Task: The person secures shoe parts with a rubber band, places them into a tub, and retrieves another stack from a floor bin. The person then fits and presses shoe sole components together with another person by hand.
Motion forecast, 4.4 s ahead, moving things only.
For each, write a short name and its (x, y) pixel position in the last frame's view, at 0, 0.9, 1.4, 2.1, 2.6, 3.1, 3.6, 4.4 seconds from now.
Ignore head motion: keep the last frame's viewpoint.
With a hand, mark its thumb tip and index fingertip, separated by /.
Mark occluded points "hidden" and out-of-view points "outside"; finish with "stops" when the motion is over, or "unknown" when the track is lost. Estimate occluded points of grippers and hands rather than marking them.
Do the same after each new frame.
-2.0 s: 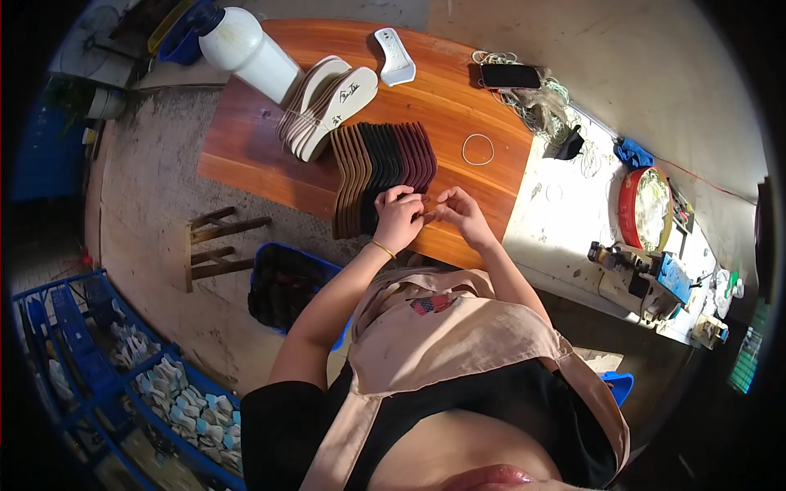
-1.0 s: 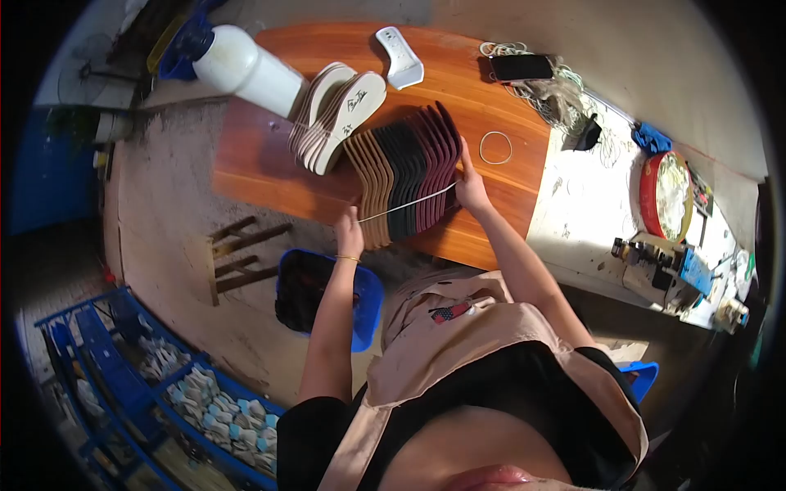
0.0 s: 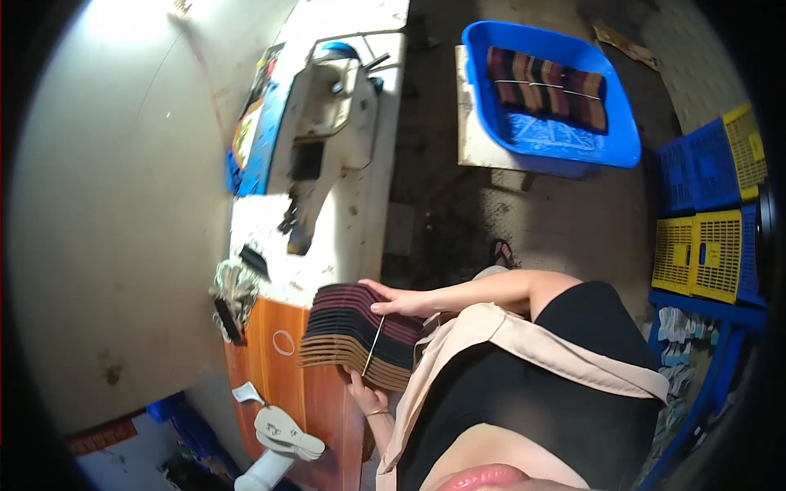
stack of tan, black and maroon insoles: (361, 334) (557, 83) (537, 112) (527, 106) (523, 116) stops
white rubber band: (373, 345) (496, 167) (528, 112) (515, 103) hidden hidden hidden hidden
left hand: (350, 369)/(340, 356) (525, 100)/(523, 68) (517, 112)/(498, 106) (518, 102)/(500, 96) (526, 346)/(527, 349) (568, 385)/(572, 379) (525, 428)/(528, 420) (444, 422)/(447, 423)
right hand: (372, 310)/(355, 285) (583, 113)/(591, 78) (546, 107)/(553, 119) (531, 110)/(542, 117) (470, 134)/(463, 123) (496, 418)/(490, 421) (457, 447)/(458, 441) (450, 406)/(452, 400)

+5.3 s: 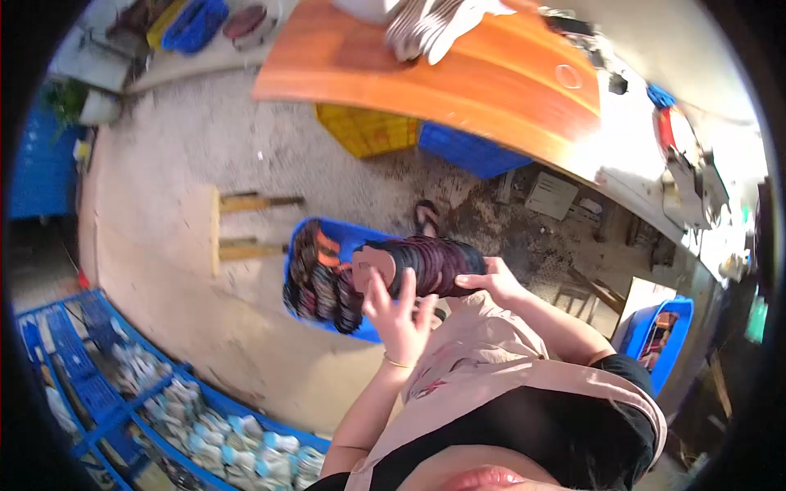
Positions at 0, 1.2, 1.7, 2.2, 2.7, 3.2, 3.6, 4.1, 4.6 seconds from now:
stack of maroon and black insoles: (420, 268) (560, 76) (574, 78) (588, 89) (582, 88) (594, 103) stops
maroon-edged brown insole: hidden hidden hidden hidden hidden (574, 45) (589, 65) (690, 114) (686, 126)
white rubber band: hidden (526, 109) hidden hidden hidden (570, 122) stops
left hand: (432, 298)/(407, 270) (593, 178)/(578, 164) (592, 111)/(588, 96) (584, 85)/(559, 67) (572, 83)/(547, 58) (571, 67)/(559, 57) (580, 76)/(568, 73) (677, 99)/(671, 93) (672, 134)/(676, 111)
right hand: (460, 279)/(457, 270) (578, 85)/(583, 92) (582, 106)/(587, 110) (603, 155)/(603, 145) (589, 144)/(595, 116) (602, 112)/(596, 109) (623, 137)/(615, 139) (693, 118)/(688, 113) (689, 128)/(686, 127)

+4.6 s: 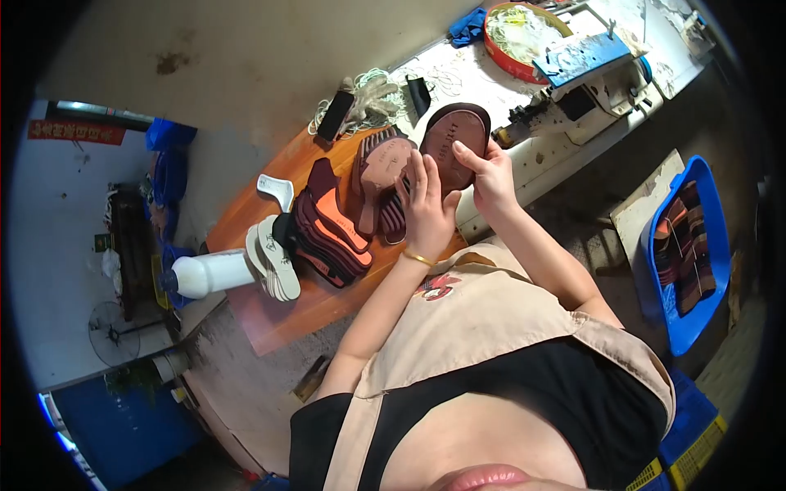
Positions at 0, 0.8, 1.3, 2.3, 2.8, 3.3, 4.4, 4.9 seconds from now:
maroon-edged brown insole: (450, 153) (486, 160) (519, 136) (517, 144) (471, 170) (493, 188) stops
maroon-edged brown insole: (382, 176) (382, 176) (382, 176) (382, 176) (382, 176) (407, 166) (459, 157) (472, 157)
left hand: (447, 184)/(425, 155) (461, 148)/(463, 150) (490, 127)/(482, 117) (507, 147)/(483, 139) (430, 171)/(414, 160) (407, 197)/(399, 193) (444, 169)/(447, 162) (456, 169)/(458, 159)
right hand: (458, 144)/(460, 135) (508, 170)/(496, 171) (530, 154)/(518, 159) (522, 150)/(516, 162) (484, 147)/(463, 164) (440, 180)/(443, 172) (474, 155)/(469, 155) (500, 170)/(494, 169)

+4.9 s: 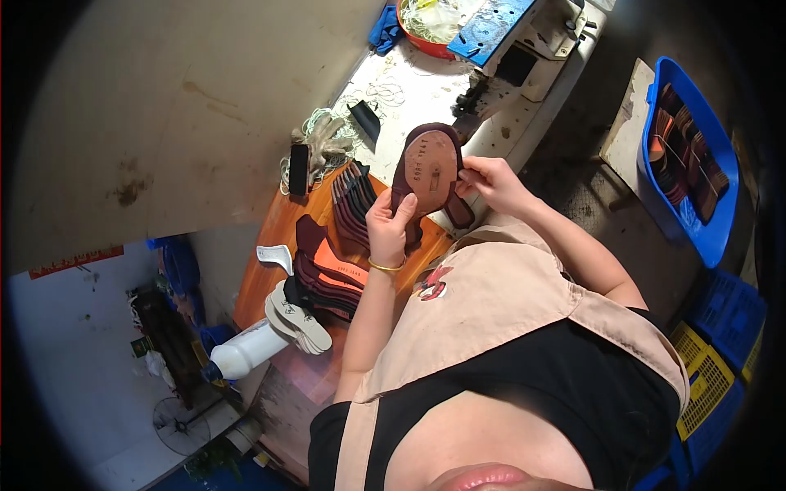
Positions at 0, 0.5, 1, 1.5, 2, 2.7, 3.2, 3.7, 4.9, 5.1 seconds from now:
maroon-edged brown insole: (426, 176) (469, 138) (444, 147) (468, 143) (421, 187) (417, 178) stops
maroon-edged brown insole: hidden hidden hidden hidden hidden (343, 217) (403, 183) (408, 180) (451, 144) (436, 148)
left hand: (413, 196)/(413, 183) (453, 129)/(434, 115) (425, 144)/(412, 137) (455, 136)/(440, 142) (416, 188)/(404, 184) (361, 242)/(340, 227) (375, 201)/(371, 195) (358, 192)/(360, 188) (436, 133)/(421, 121) (417, 138)/(400, 130)
right hand: (458, 176)/(453, 176) (488, 149)/(476, 154) (462, 130)/(460, 148) (479, 142)/(481, 156) (438, 156)/(428, 179) (396, 219)/(396, 210) (406, 178)/(402, 164) (420, 173)/(419, 161) (473, 143)/(466, 147) (459, 138)/(453, 146)

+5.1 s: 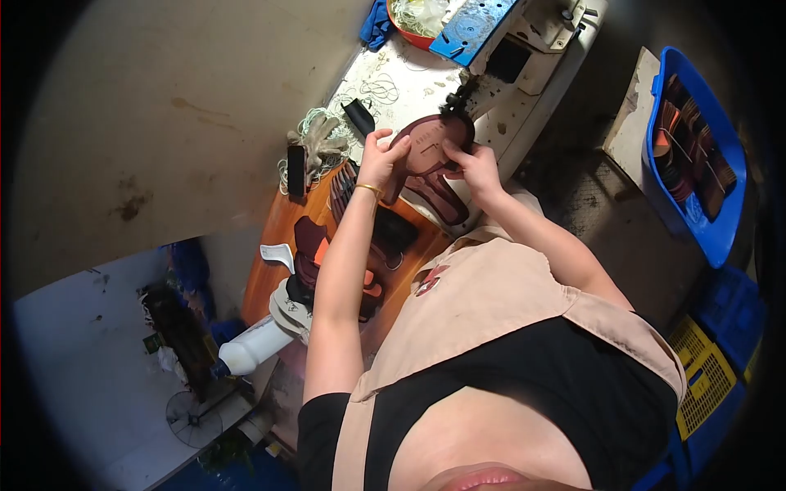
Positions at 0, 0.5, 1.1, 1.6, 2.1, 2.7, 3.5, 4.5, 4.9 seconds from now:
maroon-edged brown insole: (426, 150) (447, 156) (419, 181) (430, 170) (404, 151) stops
maroon-edged brown insole: hidden hidden hidden (337, 221) (351, 218) (373, 215) (437, 177) (434, 157) (438, 151)
left hand: (406, 141)/(391, 132) (446, 156)/(424, 149) (418, 188)/(403, 176) (349, 222)/(361, 239) (381, 245)/(360, 228) (366, 228)/(366, 218) (430, 179)/(406, 158) (428, 155)/(410, 146) (434, 140)/(419, 147)
right hand: (447, 141)/(443, 148) (459, 127)/(466, 147) (431, 151)/(424, 175) (423, 166)/(441, 150) (372, 194)/(373, 181) (396, 188)/(386, 170) (461, 168)/(458, 169) (452, 130)/(458, 149) (452, 138)/(461, 152)

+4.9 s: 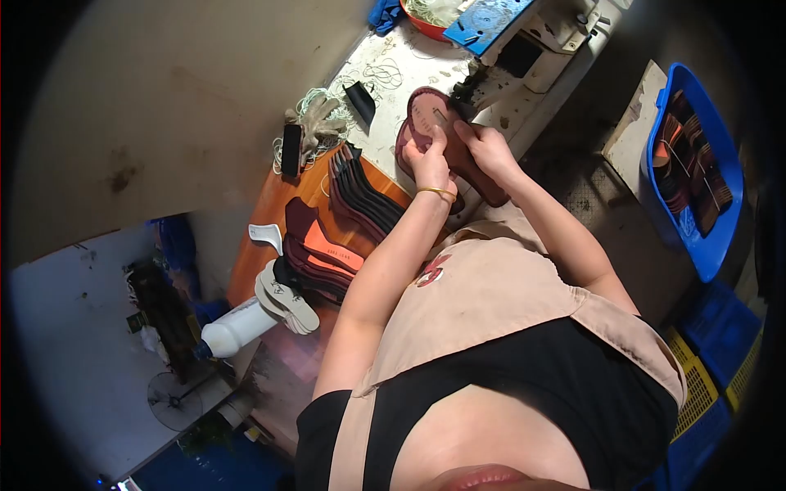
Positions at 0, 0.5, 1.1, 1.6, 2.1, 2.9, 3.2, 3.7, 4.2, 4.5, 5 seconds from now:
maroon-edged brown insole: (442, 137) (406, 172) (393, 149) (393, 149) (393, 149) (393, 149) (393, 149) (393, 149) (393, 149) (393, 149) hidden
maroon-edged brown insole: hidden hidden (333, 191) (388, 162) (441, 150) (424, 137) (440, 144) (437, 147) (417, 164) (404, 165) (404, 165)
black-edged brown insole: hidden hidden hidden hidden hidden hidden hidden hidden (341, 188) (332, 194) (366, 183)
left hand: (437, 127)/(421, 133) (397, 186)/(387, 180) (344, 218)/(329, 210) (341, 168)/(342, 166) (421, 174)/(419, 156) (406, 138)/(393, 124) (434, 148)/(420, 140) (427, 150)/(421, 153) (351, 203)/(355, 219) (349, 202)/(338, 216) (373, 224)/(359, 212)
right hand: (457, 127)/(463, 142) (419, 146)/(418, 171) (379, 189)/(386, 177) (402, 146)/(400, 136) (454, 142)/(450, 137) (450, 125)/(445, 140) (459, 119)/(462, 138) (451, 128)/(454, 150) (425, 150)/(435, 148) (423, 179)/(426, 173) (378, 177)/(377, 162)

